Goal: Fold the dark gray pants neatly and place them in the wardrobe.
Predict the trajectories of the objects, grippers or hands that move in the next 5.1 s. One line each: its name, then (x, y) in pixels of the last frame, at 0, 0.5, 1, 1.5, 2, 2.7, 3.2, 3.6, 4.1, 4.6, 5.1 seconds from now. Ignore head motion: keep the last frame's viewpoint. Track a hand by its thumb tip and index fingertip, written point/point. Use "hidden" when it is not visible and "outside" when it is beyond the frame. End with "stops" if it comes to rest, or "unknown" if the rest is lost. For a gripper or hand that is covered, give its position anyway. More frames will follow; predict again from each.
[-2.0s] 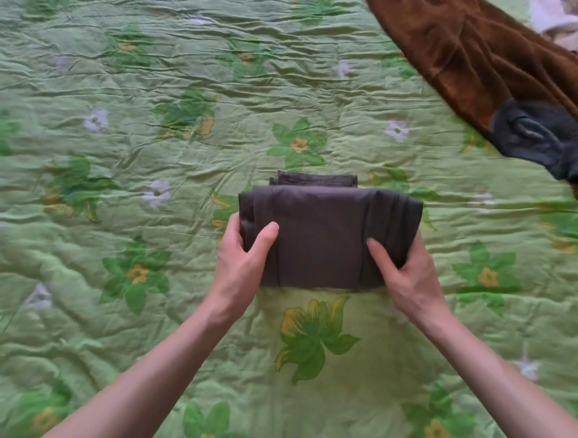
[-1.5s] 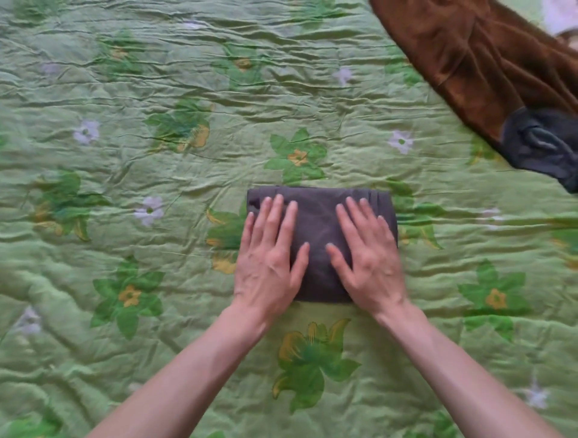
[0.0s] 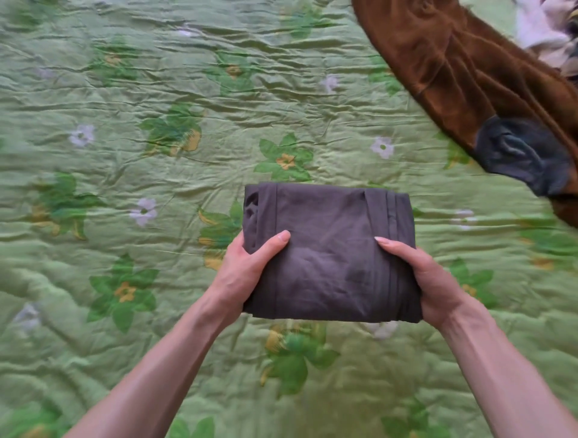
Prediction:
dark gray pants: (329, 253) (500, 341) hidden hidden hidden hidden hidden hidden hidden hidden hidden
right hand: (379, 245)/(360, 242) outside unknown

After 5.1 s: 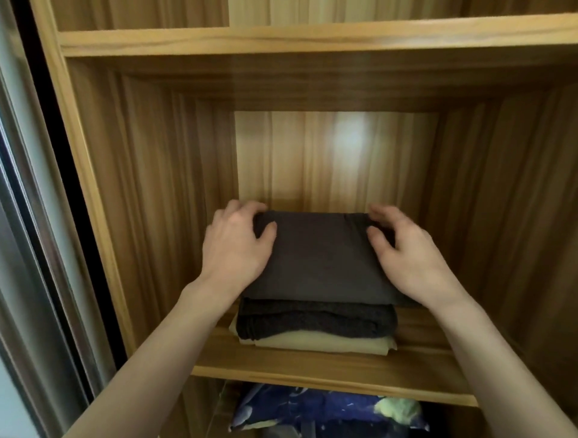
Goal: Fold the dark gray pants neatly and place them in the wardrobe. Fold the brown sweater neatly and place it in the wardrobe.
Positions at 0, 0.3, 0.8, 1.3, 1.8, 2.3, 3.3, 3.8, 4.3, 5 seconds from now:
left hand: (275, 220)/(264, 201) (312, 240)/(301, 225) (291, 248)/(283, 231) outside unknown
right hand: (367, 226)/(370, 203) (329, 238)/(337, 224) (335, 245)/(344, 226) outside/(94, 385) unknown

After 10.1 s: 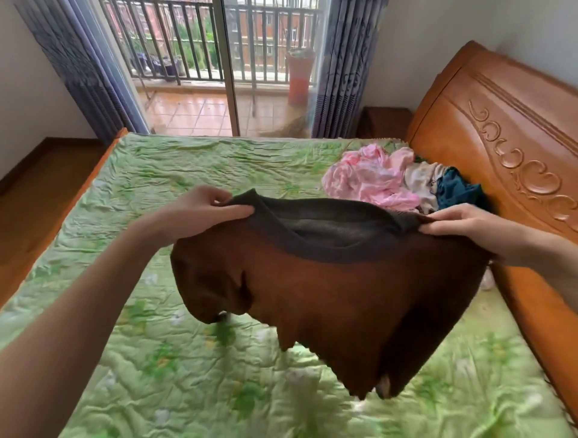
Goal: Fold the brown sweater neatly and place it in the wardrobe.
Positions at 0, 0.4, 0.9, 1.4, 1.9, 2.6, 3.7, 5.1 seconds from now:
brown sweater with gray collar: (330, 303) (319, 329) (303, 291) (304, 296) (303, 296) (308, 309) (315, 314) (329, 308)
left hand: (254, 207)/(247, 218) (261, 235)/(245, 248) (267, 225)/(265, 227) (273, 236)/(270, 236) (273, 240)/(269, 237) (307, 280)/(301, 265) (343, 300)/(338, 287) (351, 261)/(352, 259)
right hand: (421, 233)/(409, 239) (366, 243)/(368, 250) (345, 231)/(349, 236) (337, 240)/(342, 245) (338, 245)/(342, 246) (317, 280)/(324, 267) (366, 290)/(363, 291) (426, 305)/(432, 314)

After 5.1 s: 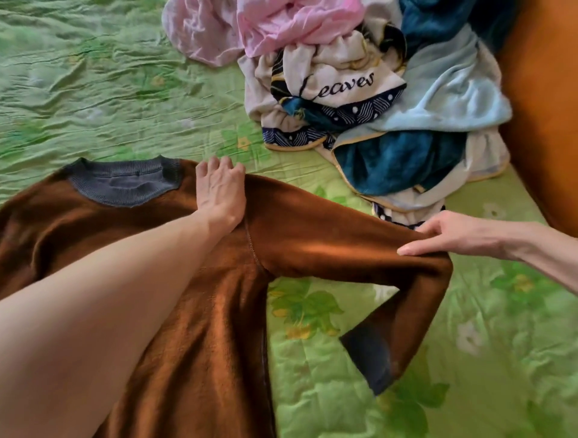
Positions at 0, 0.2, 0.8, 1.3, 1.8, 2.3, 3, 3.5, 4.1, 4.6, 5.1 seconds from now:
brown sweater with gray collar: (158, 325) (159, 322) (175, 315) (183, 301) (167, 300) (170, 309) (150, 340) (149, 341) (163, 329) (168, 328) (159, 342)
left hand: (232, 180)/(236, 176) (232, 176)/(231, 174) (321, 219)/(320, 203) (348, 207)/(340, 199) (379, 290)/(375, 252) (394, 280)/(385, 244) (144, 226)/(157, 217) outside (11, 271)/(8, 286) (11, 265)/(6, 274) (77, 296)/(59, 262)
right hand: (398, 251)/(412, 263) (432, 229)/(448, 241) (463, 239)/(450, 240) (494, 257)/(506, 269) (508, 269)/(514, 277) (487, 233)/(486, 248) (263, 221)/(260, 198) (258, 206)/(265, 200) (225, 214)/(224, 200) (219, 247)/(238, 210) (165, 280)/(170, 244)

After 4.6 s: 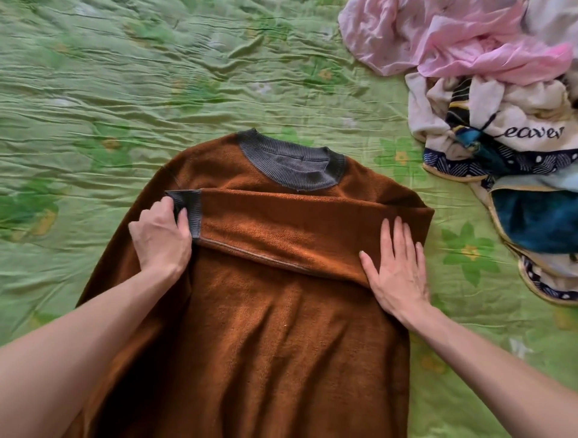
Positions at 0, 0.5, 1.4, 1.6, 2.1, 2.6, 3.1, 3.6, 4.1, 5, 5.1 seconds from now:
brown sweater with gray collar: (289, 314) (276, 325) (276, 325) (276, 325) (289, 331) (250, 330) (232, 331) (240, 323) (244, 319) (212, 336) (222, 337)
left hand: (181, 211)/(173, 217) (236, 259)/(221, 221) (197, 258)/(204, 231) (154, 265)/(148, 230) (89, 337)/(116, 319) outside outside outside outside outside outside
right hand: (366, 253)/(389, 223) (313, 269)/(318, 235) (309, 265)/(316, 232) (270, 265)/(274, 234) (170, 253)/(180, 223) (158, 250)/(179, 219) (140, 244)/(161, 213) (114, 190)/(117, 181) (54, 250)/(62, 213) outside outside

